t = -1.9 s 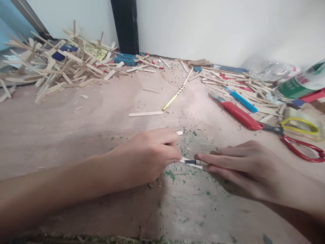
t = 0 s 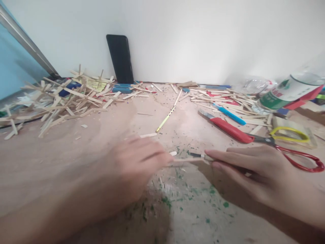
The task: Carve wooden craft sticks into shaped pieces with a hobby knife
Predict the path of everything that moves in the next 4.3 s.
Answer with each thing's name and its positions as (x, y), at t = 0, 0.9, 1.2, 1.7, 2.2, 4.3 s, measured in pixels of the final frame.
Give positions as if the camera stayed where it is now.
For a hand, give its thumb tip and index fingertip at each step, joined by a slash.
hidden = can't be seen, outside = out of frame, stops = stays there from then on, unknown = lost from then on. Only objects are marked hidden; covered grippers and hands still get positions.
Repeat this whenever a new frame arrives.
hobby knife: (208, 158) (206, 157) (204, 181) (198, 186) (197, 184) (196, 182)
wooden craft stick: (182, 161) (153, 138) stops
wooden craft stick: (172, 154) (183, 186) (183, 187) (182, 187) (183, 185) (184, 182)
left hand: (160, 155)/(172, 162) (168, 184)/(166, 193) (165, 181)/(164, 195) (163, 178)/(164, 196) (163, 177)/(166, 192) (163, 179)/(162, 193)
right hand: (214, 166)/(201, 157) (212, 161)/(200, 154) (209, 178)/(192, 177) (210, 188)/(191, 185) (209, 190)/(183, 180) (213, 182)/(178, 178)

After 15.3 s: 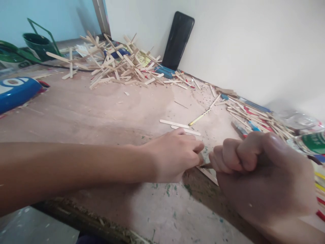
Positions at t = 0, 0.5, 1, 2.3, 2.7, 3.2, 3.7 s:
hobby knife: (208, 166) (209, 168) (210, 169) (235, 163) (233, 184) (224, 186) (220, 184)
wooden craft stick: (204, 171) (205, 172) (202, 171) (199, 179) (200, 187) (195, 183) (196, 182)
left hand: (181, 163)/(189, 169) (182, 163)/(189, 168) (181, 162)/(191, 169) (185, 161)/(189, 167) (205, 198)/(195, 166) (205, 208)/(202, 164) (204, 208)/(202, 163)

